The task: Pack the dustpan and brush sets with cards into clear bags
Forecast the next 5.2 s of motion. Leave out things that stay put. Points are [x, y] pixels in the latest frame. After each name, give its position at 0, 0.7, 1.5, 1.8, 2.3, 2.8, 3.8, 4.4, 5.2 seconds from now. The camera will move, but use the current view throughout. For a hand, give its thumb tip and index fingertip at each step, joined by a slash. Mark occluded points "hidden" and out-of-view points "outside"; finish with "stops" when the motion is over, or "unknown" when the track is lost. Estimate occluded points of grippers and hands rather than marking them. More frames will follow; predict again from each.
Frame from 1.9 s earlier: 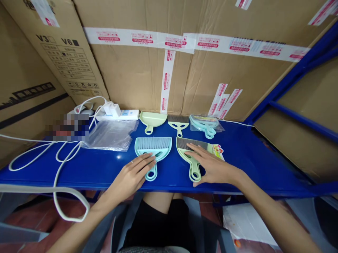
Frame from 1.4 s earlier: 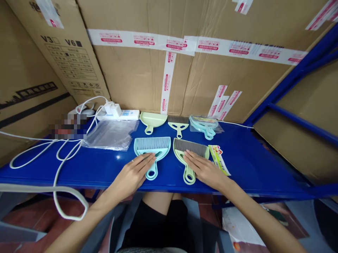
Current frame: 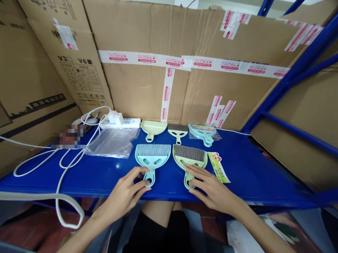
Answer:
yellow-green label card: hidden hidden hidden [219, 163] [162, 133] [156, 148] stops
yellow-green label card: [218, 167] [218, 167] [223, 162] [226, 161] [173, 130] [191, 143] [191, 141] [184, 148] [184, 150]
left hand: [147, 185]/[149, 185] [146, 185]/[150, 178] [151, 130]/[150, 133] [151, 131]/[149, 135] [160, 135]/[165, 133] [155, 143]/[161, 141] [155, 152]/[160, 149] stops
right hand: [192, 190]/[191, 190] [206, 169]/[203, 160] [216, 160]/[216, 143] [218, 155]/[219, 136] [169, 128]/[172, 122] [194, 138]/[193, 136] [192, 145]/[187, 137] [187, 151]/[181, 143] [188, 153]/[181, 147]

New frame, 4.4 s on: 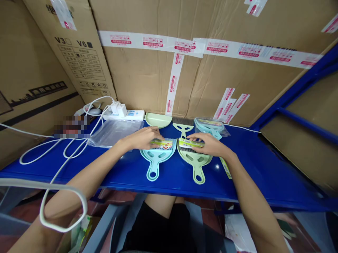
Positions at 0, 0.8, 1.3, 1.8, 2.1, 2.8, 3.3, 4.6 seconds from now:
light blue dustpan and brush set: [157, 154] [157, 154] [157, 154] [157, 154] [157, 154] [157, 154] [157, 154] [172, 134]
yellow-green label card: [162, 144] [161, 144] [158, 144] [161, 144] [161, 144] [161, 144] [161, 144] [174, 123]
left hand: [161, 146]/[165, 143] [159, 146]/[164, 143] [158, 135]/[162, 130] [162, 147]/[165, 141] [163, 146]/[166, 140] [161, 135]/[162, 134] [160, 132]/[160, 132] [148, 108]/[158, 114]
right hand: [194, 147]/[187, 138] [194, 149]/[186, 142] [195, 137]/[191, 136] [197, 135]/[193, 135] [197, 135]/[192, 136] [190, 145]/[187, 140] [181, 153]/[178, 146] [166, 165]/[169, 166]

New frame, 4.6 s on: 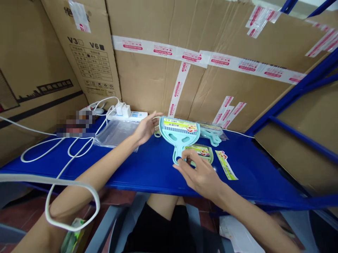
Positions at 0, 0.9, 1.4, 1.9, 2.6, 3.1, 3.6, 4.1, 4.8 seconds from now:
light blue dustpan and brush set: [179, 136] [177, 143] [178, 150] [185, 137] [189, 134] [195, 131] [189, 137] [181, 147] [175, 144]
yellow-green label card: [180, 126] [186, 139] [186, 147] [194, 139] [197, 135] [204, 133] [199, 137] [190, 146] [185, 145]
clear plastic bag: [116, 134] [116, 134] [116, 134] [125, 136] [134, 125] [154, 162] [151, 165] [159, 172] [156, 144]
left hand: [157, 111]/[165, 117] [168, 140]/[177, 144] [173, 147]/[182, 145] [130, 126]/[123, 123] [153, 118]/[151, 119] [166, 150]/[168, 146] [160, 150]/[159, 152] [171, 151]/[170, 152] [159, 118]/[158, 115]
right hand: [176, 165]/[177, 167] [195, 129]/[190, 135] [187, 133]/[182, 137] [195, 129]/[193, 133] [199, 126]/[198, 131] [204, 125]/[203, 129] [200, 128]/[198, 131] [188, 137]/[186, 138] [189, 134]/[186, 137]

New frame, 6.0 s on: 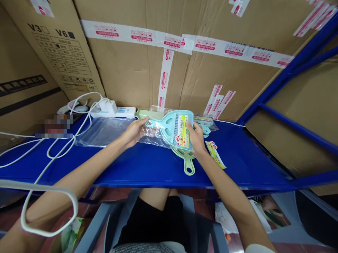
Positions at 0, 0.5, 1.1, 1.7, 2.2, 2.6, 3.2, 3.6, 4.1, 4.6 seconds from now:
light blue dustpan and brush set: [174, 129] [170, 130] [162, 124] [163, 128] [162, 128] [161, 126] [162, 126] [162, 127] stops
yellow-green label card: [183, 131] [181, 131] [176, 127] [176, 133] [173, 135] [177, 131] [174, 136] [173, 138] [176, 132] [174, 132]
clear plastic bag: [161, 128] [163, 129] [164, 126] [164, 130] [163, 130] [164, 129] [164, 128] [165, 129] [166, 130] [167, 130]
left hand: [151, 118]/[152, 124] [150, 120]/[147, 123] [140, 112]/[141, 116] [142, 112]/[143, 117] [142, 111]/[142, 117] [140, 112]/[142, 117] [140, 112]/[143, 117] [141, 113]/[143, 118] stops
right hand: [185, 121]/[186, 123] [189, 120]/[186, 127] [191, 120]/[190, 121] [177, 130]/[178, 125] [176, 132]/[181, 126] [179, 128]/[179, 123] [175, 133]/[170, 129] [172, 135]/[167, 127] [176, 130]/[171, 123] [173, 134]/[174, 119]

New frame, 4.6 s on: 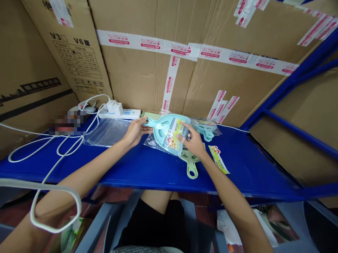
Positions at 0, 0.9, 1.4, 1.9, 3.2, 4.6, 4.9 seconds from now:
light blue dustpan and brush set: [168, 131] [170, 130] [174, 130] hidden [202, 125] [200, 124] [205, 126]
yellow-green label card: [178, 135] [179, 132] [185, 132] hidden [204, 121] [202, 120] hidden
clear plastic bag: [171, 134] [174, 132] [179, 131] hidden [202, 123] [200, 122] [206, 125]
left hand: [148, 117]/[148, 122] [153, 120]/[154, 122] [156, 132]/[160, 124] [159, 127]/[162, 124] [160, 130]/[162, 127] stops
right hand: [177, 137]/[178, 123] [182, 131]/[184, 125] [188, 130]/[188, 126] unknown

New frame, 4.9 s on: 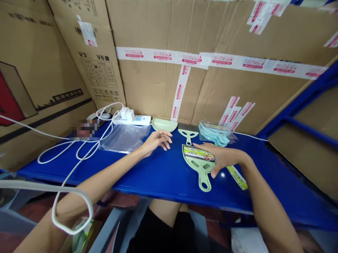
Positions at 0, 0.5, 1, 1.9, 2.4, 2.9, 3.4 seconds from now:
green dustpan and brush set: [200, 161] [185, 165] [185, 142] [189, 145] [187, 144] [193, 139] [199, 136]
yellow-green label card: [199, 153] [185, 156] [189, 136] [194, 144] [193, 143] [199, 140] [205, 137]
left hand: [171, 138]/[172, 136] [170, 140]/[171, 138] [175, 138]/[174, 139] [175, 148]/[179, 143] [173, 143]/[175, 138] [167, 133]/[166, 138] [162, 139]/[161, 132]
right hand: [210, 175]/[194, 143] [194, 184]/[181, 145] [183, 157]/[191, 129] [196, 134]/[194, 137] [193, 136]/[193, 138] [204, 130]/[202, 134] [211, 128]/[209, 132]

